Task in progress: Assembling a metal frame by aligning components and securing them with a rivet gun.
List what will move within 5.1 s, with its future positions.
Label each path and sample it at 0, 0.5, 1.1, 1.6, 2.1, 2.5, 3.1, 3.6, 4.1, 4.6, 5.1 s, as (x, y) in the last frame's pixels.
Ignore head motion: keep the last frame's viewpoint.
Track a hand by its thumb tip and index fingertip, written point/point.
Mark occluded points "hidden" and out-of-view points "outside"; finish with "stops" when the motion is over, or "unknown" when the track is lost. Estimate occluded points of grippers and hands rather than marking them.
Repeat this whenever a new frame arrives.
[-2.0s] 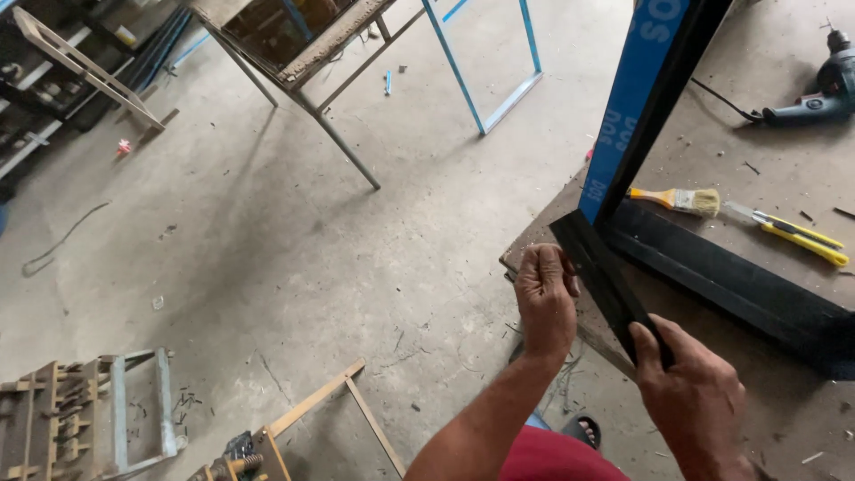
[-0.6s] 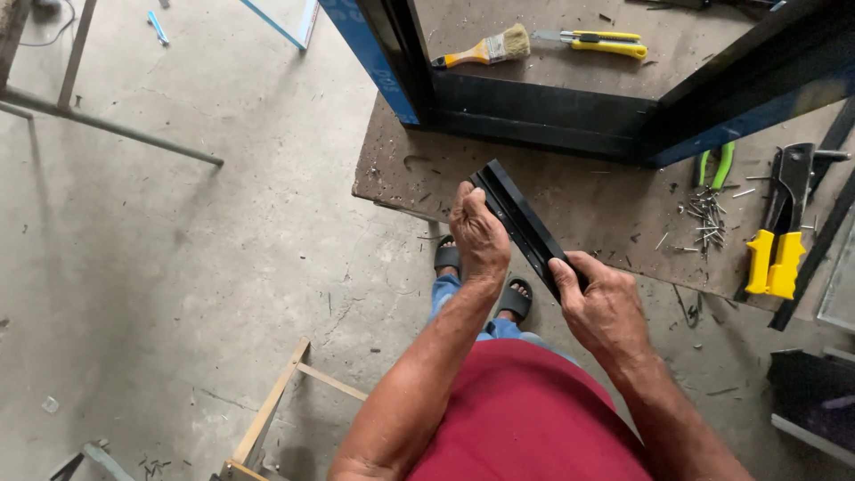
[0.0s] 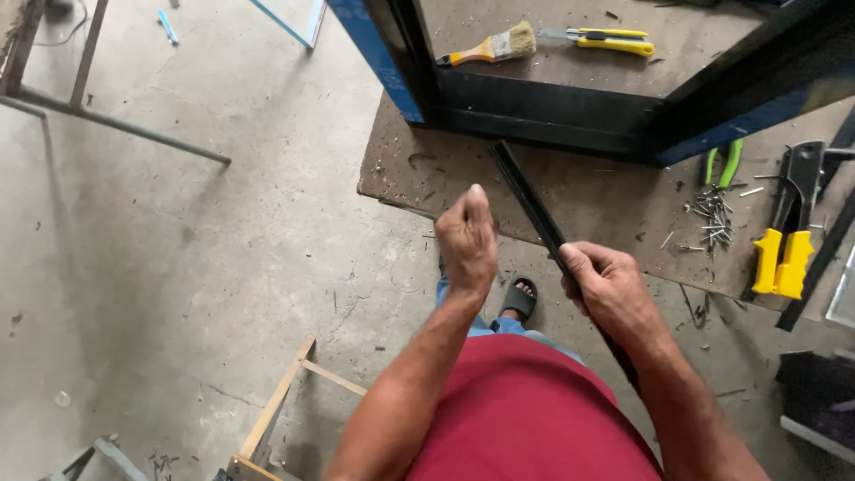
short black metal profile strip: (561, 257) (522, 237) (480, 243) (456, 237) (515, 224) (568, 196) (597, 185) (602, 181) (581, 185) (595, 64) (568, 143)
left hand: (475, 193)/(494, 222) (436, 159)/(470, 150) (383, 175)/(419, 174) (326, 172)/(372, 165) (439, 188)/(472, 195) (552, 218)/(545, 241) (559, 307)/(540, 316) (597, 242)/(579, 260) (570, 177)/(561, 203) (571, 174)/(556, 197) (532, 230)/(574, 169)
right hand: (566, 247)/(554, 268) (520, 244)/(524, 271) (524, 289)/(523, 299) (544, 305)/(542, 305) (568, 286)/(560, 283) (578, 264)/(568, 271) (610, 241)/(596, 253) (609, 238)/(597, 248) (599, 256)/(586, 254) (600, 134)/(592, 142) (624, 209)/(624, 191)

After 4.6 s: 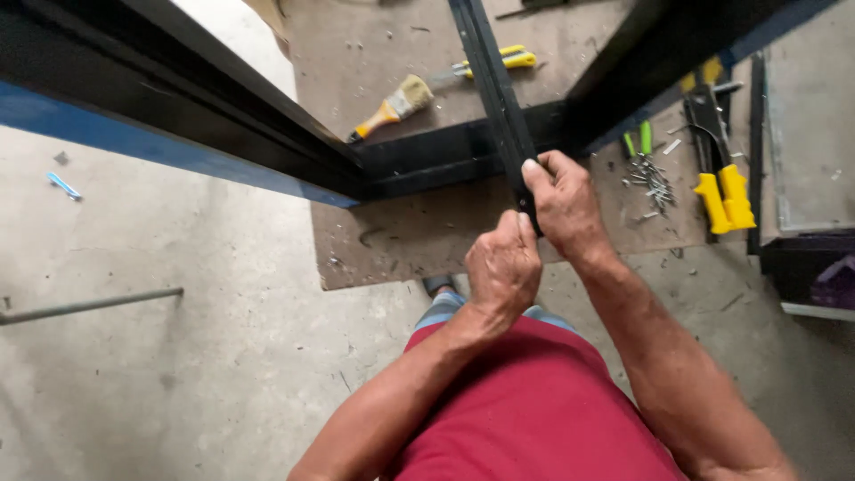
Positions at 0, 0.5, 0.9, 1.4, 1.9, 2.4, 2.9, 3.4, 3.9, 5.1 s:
short black metal profile strip: (500, 110) (504, 179) (469, 187) (461, 158) (462, 149) (463, 140) (466, 137) (479, 143) stops
left hand: (523, 218)/(518, 240) (510, 277)/(525, 218) (483, 210)/(484, 172) (476, 182)/(473, 149) (454, 202)/(447, 178) (472, 157)/(474, 134) (481, 158)/(475, 134) (463, 153)/(456, 127) (416, 194)/(407, 167) (488, 178)/(485, 147)
right hand: (531, 165)/(526, 172) (582, 224)/(574, 205) (592, 198)/(599, 193) (548, 163)/(540, 171) (545, 154)/(542, 167) (499, 146)/(503, 120) (485, 139)/(485, 125) (383, 171)/(383, 165) (391, 169)/(382, 159) (385, 166)/(375, 160)

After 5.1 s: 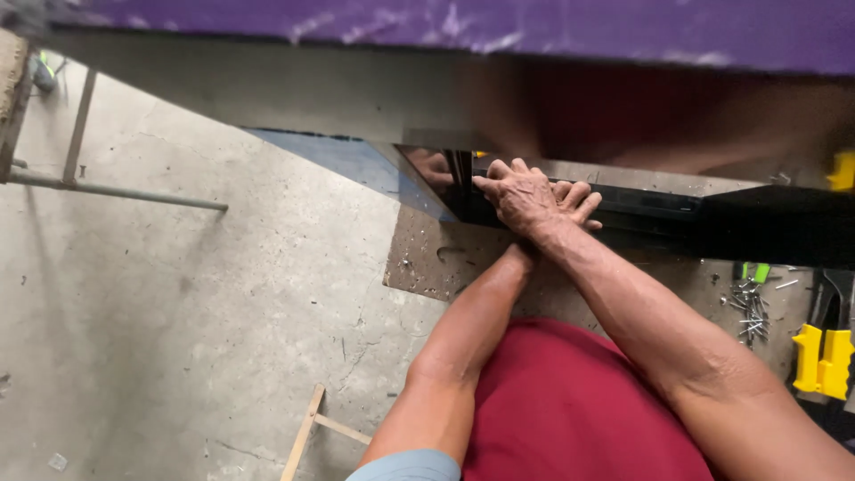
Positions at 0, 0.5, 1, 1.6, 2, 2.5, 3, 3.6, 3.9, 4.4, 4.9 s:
black rivet gun with yellow handles: (827, 321) (827, 321) (827, 321) outside outside outside outside outside outside outside outside
left hand: (577, 242)/(588, 213) (561, 274)/(570, 262) (596, 312)/(608, 301) (721, 337)/(717, 326) (802, 281)/(803, 265) (769, 303)/(774, 302) (761, 286)/(764, 294) outside outside outside outside
right hand: (486, 197)/(479, 187) (601, 200)/(613, 192) (727, 321)/(732, 315) (791, 323)/(809, 322) outside outside outside outside outside outside outside

